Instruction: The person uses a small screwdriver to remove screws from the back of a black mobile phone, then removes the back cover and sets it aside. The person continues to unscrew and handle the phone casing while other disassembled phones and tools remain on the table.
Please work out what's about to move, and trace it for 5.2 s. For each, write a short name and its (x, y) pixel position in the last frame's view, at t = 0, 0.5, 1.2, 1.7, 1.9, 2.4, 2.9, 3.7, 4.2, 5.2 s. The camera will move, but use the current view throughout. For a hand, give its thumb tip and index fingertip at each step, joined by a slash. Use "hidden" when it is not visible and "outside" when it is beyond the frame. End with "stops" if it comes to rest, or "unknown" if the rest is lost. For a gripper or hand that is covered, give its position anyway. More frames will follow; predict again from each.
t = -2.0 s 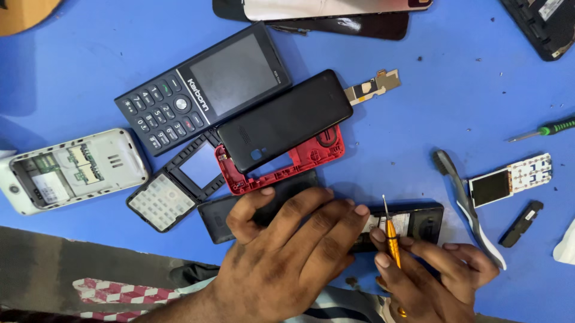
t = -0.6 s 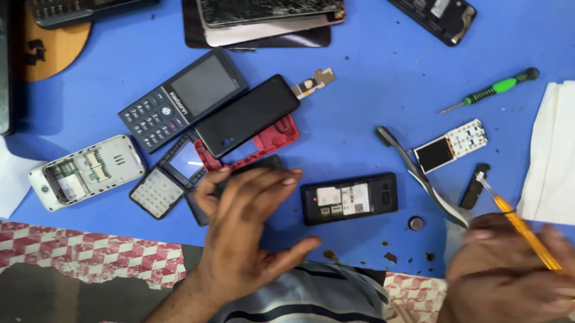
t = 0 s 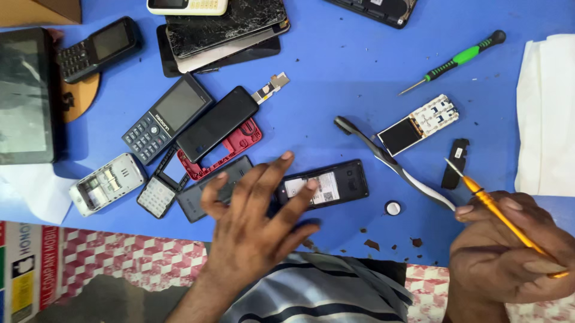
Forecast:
orange precision screwdriver: (503, 218) (489, 223) (490, 187) (486, 181) (484, 178) (509, 143) outside (506, 170) (505, 148) (513, 185)
black mobile phone with white inner label: (322, 186) (326, 178) (333, 183) stops
glossy black rounded back cover: (217, 124) (217, 124) (217, 124) (217, 124) (217, 124) (217, 124) (217, 124) (217, 124) (217, 124) (226, 137)
left hand: (319, 228)/(313, 183) (341, 221)/(343, 180) (318, 223)/(293, 201) (283, 221)/(269, 196) (284, 214)/(271, 186) (291, 214)/(279, 183) (294, 214)/(274, 176) (286, 221)/(267, 174) (287, 222)/(270, 180) (206, 194)/(190, 178)
right hand: (537, 253)/(538, 213) (515, 256)/(489, 212) (499, 251)/(483, 204) unknown

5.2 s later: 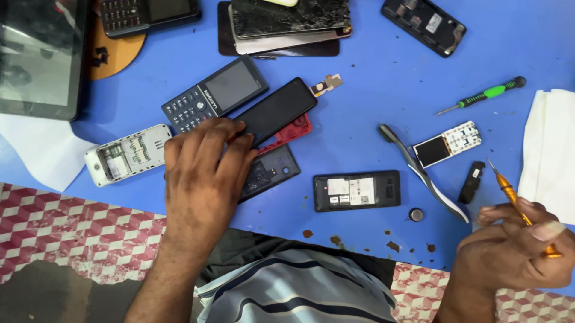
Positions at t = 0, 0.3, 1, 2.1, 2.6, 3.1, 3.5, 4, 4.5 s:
orange precision screwdriver: (518, 205) (517, 195) (384, 193) (337, 235) (524, 218) (524, 205) (524, 195) (523, 183) (527, 185)
black mobile phone with white inner label: (357, 191) (357, 191) (357, 191) (357, 191) (350, 180) (360, 191) (353, 186) (346, 184) (347, 183)
glossy black rounded back cover: (272, 112) (265, 120) (349, 210) (327, 222) (353, 176) (358, 186) (351, 179) stops
left hand: (256, 154)/(247, 135) (238, 158)/(237, 144) (301, 221)/(291, 196) (323, 247)/(326, 183) (333, 198)/(350, 153) (333, 209)/(348, 163) (327, 193)/(342, 160) (330, 196)/(342, 157) (331, 195)/(347, 156)
right hand: (551, 234)/(508, 230) (540, 227)/(507, 224) (379, 218)/(386, 205) (335, 256)/(332, 240) (493, 234)/(487, 220) (497, 200)/(483, 190) (513, 204)/(499, 192) (505, 198)/(495, 189) (507, 201)/(492, 192)

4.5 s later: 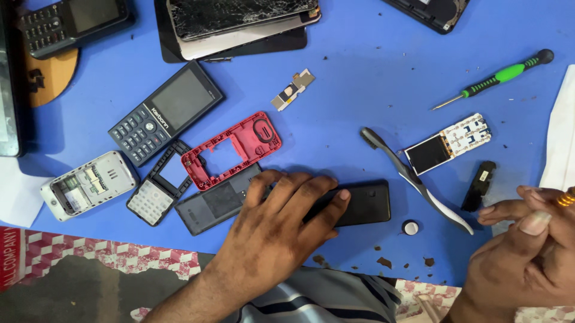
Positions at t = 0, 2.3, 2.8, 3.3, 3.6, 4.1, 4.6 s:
orange precision screwdriver: (566, 199) hidden outside outside outside (574, 197) (513, 196)
black mobile phone with white inner label: (349, 205) (361, 198) stops
glossy black rounded back cover: (349, 204) (180, 154) (181, 146) stops
matte dark grey back cover: (221, 199) (221, 199) (250, 210) (249, 239) (291, 230) (327, 205) (315, 195)
left hand: (331, 237)/(343, 195) (181, 203)/(139, 177) (235, 249)/(226, 229) (216, 266)/(210, 260) (263, 248)/(258, 228) (325, 236)/(319, 192) (315, 229)/(289, 186)
right hand: (542, 221)/(521, 204) (506, 188)/(497, 180) (549, 201)/(534, 188) (513, 198)/(501, 181) (519, 202)/(502, 181) (547, 221)/(532, 203) (538, 220)/(525, 203)

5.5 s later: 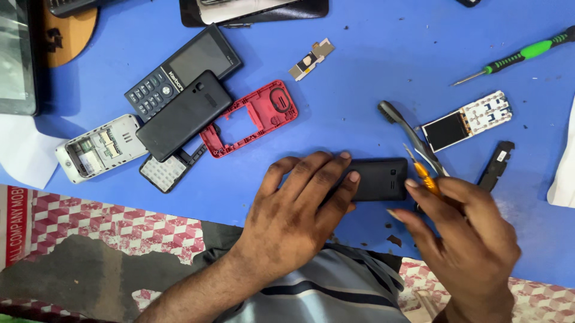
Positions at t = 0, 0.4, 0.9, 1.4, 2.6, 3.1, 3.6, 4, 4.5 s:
orange precision screwdriver: (429, 182) (419, 171) (412, 180) (413, 178) (434, 173) (428, 169) (428, 170) (421, 163) (428, 171)
black mobile phone with white inner label: (363, 181) (368, 181) (365, 187) (370, 184) (383, 177) (385, 174) (388, 176) (383, 172) (376, 170)
left hand: (351, 206)/(350, 175) (343, 203)/(347, 173) (343, 203)/(350, 175) (335, 200)/(352, 175) (306, 212)/(307, 172) (307, 203)/(306, 190) (315, 204)/(299, 202) (310, 202)/(308, 180) (322, 205)/(321, 181)
right hand: (398, 211)/(422, 185) (383, 200)/(406, 169) (385, 198)/(404, 182) (393, 196)/(407, 179) (398, 195)/(424, 176) (400, 197)/(422, 175) (380, 194)/(415, 172) (381, 192)/(412, 173) (390, 216)/(420, 174)

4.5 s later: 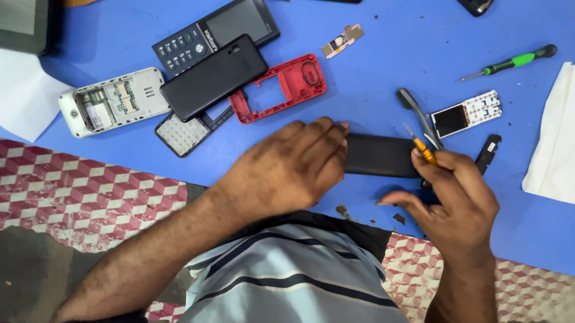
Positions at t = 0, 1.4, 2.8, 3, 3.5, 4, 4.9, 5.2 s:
orange precision screwdriver: (426, 153) (504, 108) (499, 124) (501, 130) (469, 135) (528, 90) (457, 57) (475, 64)
black mobile phone with white inner label: (372, 156) (470, 132) (467, 129) (461, 128) (443, 139) (469, 120) (467, 97) (451, 106)
matte dark grey back cover: (372, 154) (471, 130) (468, 123) (462, 122) (443, 137) (469, 115) (466, 95) (451, 103)
left hand: (331, 173)/(335, 146) (428, 132)/(450, 101) (437, 133)/(451, 107) (438, 138)/(455, 105) (428, 149)/(452, 117) (441, 141)/(465, 119) (417, 153)/(420, 151) (432, 160)/(460, 93)
right hand: (386, 195)/(418, 155) (446, 153)/(486, 109) (444, 161)/(481, 122) (444, 159)/(480, 122) (429, 155)/(456, 127) (465, 140)/(495, 86) (455, 91)/(447, 76) (456, 99)/(460, 87)

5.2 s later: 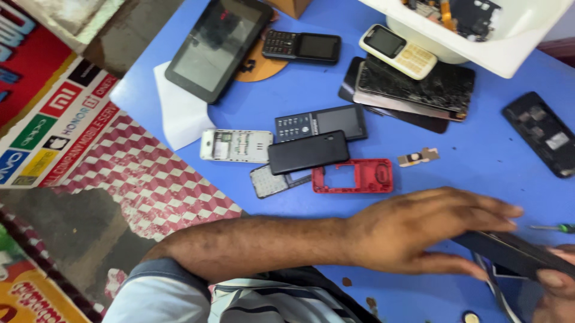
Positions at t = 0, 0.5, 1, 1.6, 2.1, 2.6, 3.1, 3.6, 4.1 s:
orange precision screwdriver: (552, 232) outside (574, 280) (567, 281) (548, 281) (546, 283) (544, 274) (558, 275) (550, 268)
black mobile phone with white inner label: (514, 255) (515, 264) (508, 276) (507, 272) (500, 269) (503, 275) (504, 274) (499, 270) (497, 267)
matte dark grey back cover: (514, 252) (516, 261) (509, 274) (507, 271) (500, 267) (504, 273) (504, 272) (500, 268) (498, 266)
left hand: (479, 282)/(510, 232) (474, 263)/(501, 239) (475, 268)/(495, 252) (478, 266)/(497, 252) (480, 276)/(505, 254) (481, 277)/(495, 264) (482, 280)/(504, 259) (481, 277)/(503, 261) (478, 275)/(501, 254)
right hand: (526, 257)/(533, 248) (530, 275)/(550, 271) (497, 285)/(537, 271) (510, 286)/(535, 270) (490, 282)/(525, 265) (493, 283)/(524, 268) (493, 283)/(525, 260) (507, 286)/(531, 266) (505, 287)/(528, 267)

